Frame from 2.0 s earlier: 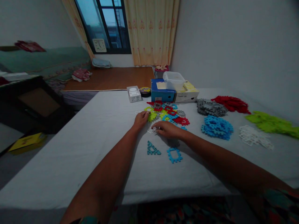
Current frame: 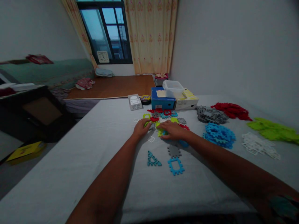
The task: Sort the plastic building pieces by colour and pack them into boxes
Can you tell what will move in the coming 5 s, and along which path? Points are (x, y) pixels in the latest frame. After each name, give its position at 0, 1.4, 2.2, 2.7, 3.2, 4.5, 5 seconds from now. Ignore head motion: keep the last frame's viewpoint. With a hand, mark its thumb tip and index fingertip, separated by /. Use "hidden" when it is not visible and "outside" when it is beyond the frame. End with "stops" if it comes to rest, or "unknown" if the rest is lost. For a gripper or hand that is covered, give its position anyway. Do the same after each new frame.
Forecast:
lime green square tile with window grid: (162, 133) (174, 145) stops
small white window insert: hidden hidden (159, 132) (158, 131) (209, 118) hidden hidden
right hand: (162, 137)/(157, 127) (166, 124)/(162, 122) (160, 135)/(158, 130) (160, 132)/(156, 129) (213, 120)/(211, 119) (171, 138)/(168, 134) (172, 138)/(169, 133)

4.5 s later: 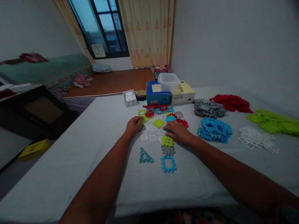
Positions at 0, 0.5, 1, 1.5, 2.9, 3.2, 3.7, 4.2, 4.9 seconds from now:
blue square frame tile: hidden (169, 132) (175, 134) (175, 134) (219, 121) hidden hidden hidden hidden
solid red square tile: (182, 124) (182, 124) (182, 124) (182, 124) (182, 124) (182, 124) (175, 129) (178, 126) (234, 95)
small white window insert: hidden (161, 133) (163, 132) (235, 123) hidden hidden hidden hidden hidden
right hand: (166, 134)/(163, 130) (166, 135)/(164, 129) (165, 135)/(165, 132) (231, 118)/(233, 118) (208, 125)/(209, 116) (191, 125)/(186, 121) (176, 136)/(173, 132) (180, 131)/(177, 129) (235, 93)/(237, 92)

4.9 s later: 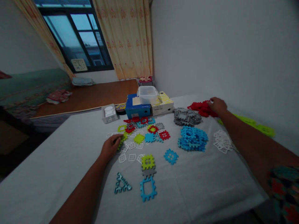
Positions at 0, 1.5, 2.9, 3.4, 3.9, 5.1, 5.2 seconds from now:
small white window insert: hidden hidden (162, 136) (202, 124) (213, 123) hidden hidden
right hand: (207, 102)/(208, 100) (237, 134)/(236, 134) (164, 138)/(165, 138) (202, 125)/(199, 123) (210, 127)/(208, 125) (145, 139)/(144, 138) (144, 141)/(142, 140)

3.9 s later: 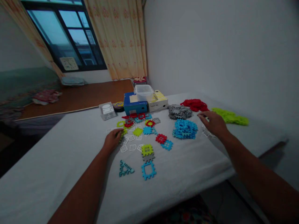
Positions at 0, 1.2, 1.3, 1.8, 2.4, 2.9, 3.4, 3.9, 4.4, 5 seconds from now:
lime green square tile with window grid: (147, 150) (147, 150) (147, 150) (147, 150) (147, 150) (147, 150) (147, 148) (150, 147) (153, 145) (153, 145)
solid blue square tile: (147, 131) (144, 134) (144, 135) (146, 137) (156, 126) (181, 124) hidden hidden hidden hidden
small white window insert: hidden hidden hidden hidden hidden (141, 149) (141, 149) (140, 148) (143, 142) (216, 128)
right hand: (198, 117)/(197, 117) (143, 132)/(141, 132) (142, 134)/(140, 134) (148, 142)/(143, 134) (157, 122)/(155, 122) (177, 116)/(176, 116) (146, 151)/(143, 147) (142, 153)/(142, 146) (143, 141)/(143, 142) (218, 127)/(217, 126)

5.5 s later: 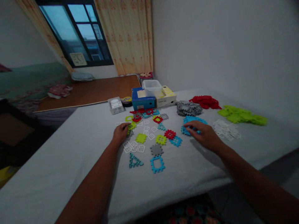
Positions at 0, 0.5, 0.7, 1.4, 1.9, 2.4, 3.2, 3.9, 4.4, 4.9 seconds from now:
solid lime green square tile: (141, 138) (141, 138) (141, 138) (141, 138) (141, 138) (141, 138) (137, 137) (170, 114) (239, 109) hidden
lime green toothed square tile: hidden hidden hidden (131, 127) (131, 127) (127, 133) (140, 141) (150, 144) stops
small white window insert: (141, 148) (140, 148) (140, 147) (196, 127) (226, 124) hidden hidden hidden hidden hidden
left hand: (127, 128)/(130, 124) (127, 128)/(131, 124) (127, 128)/(131, 124) (127, 127)/(130, 124) (127, 128)/(130, 124) (122, 125)/(125, 121) (119, 124)/(120, 120) (117, 126)/(118, 123) (118, 126)/(119, 123) (120, 128)/(123, 124)
right hand: (188, 130)/(184, 127) (141, 154)/(140, 150) (142, 151)/(141, 150) (199, 126)/(197, 126) (228, 125)/(224, 122) (153, 143)/(149, 142) (142, 139)/(138, 137) (175, 114)/(173, 113) (241, 106)/(244, 107) (159, 135)/(155, 133)

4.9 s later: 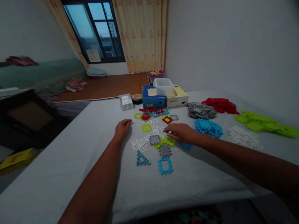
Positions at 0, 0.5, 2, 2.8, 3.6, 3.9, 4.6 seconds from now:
lime green square tile with window grid: (169, 142) (169, 142) (169, 142) (170, 140) (179, 135) (228, 111) (250, 117)
lime green square tile with cutouts: (147, 128) (144, 130) (270, 120) hidden hidden hidden hidden
right hand: (168, 135)/(164, 133) (145, 134)/(146, 130) unknown

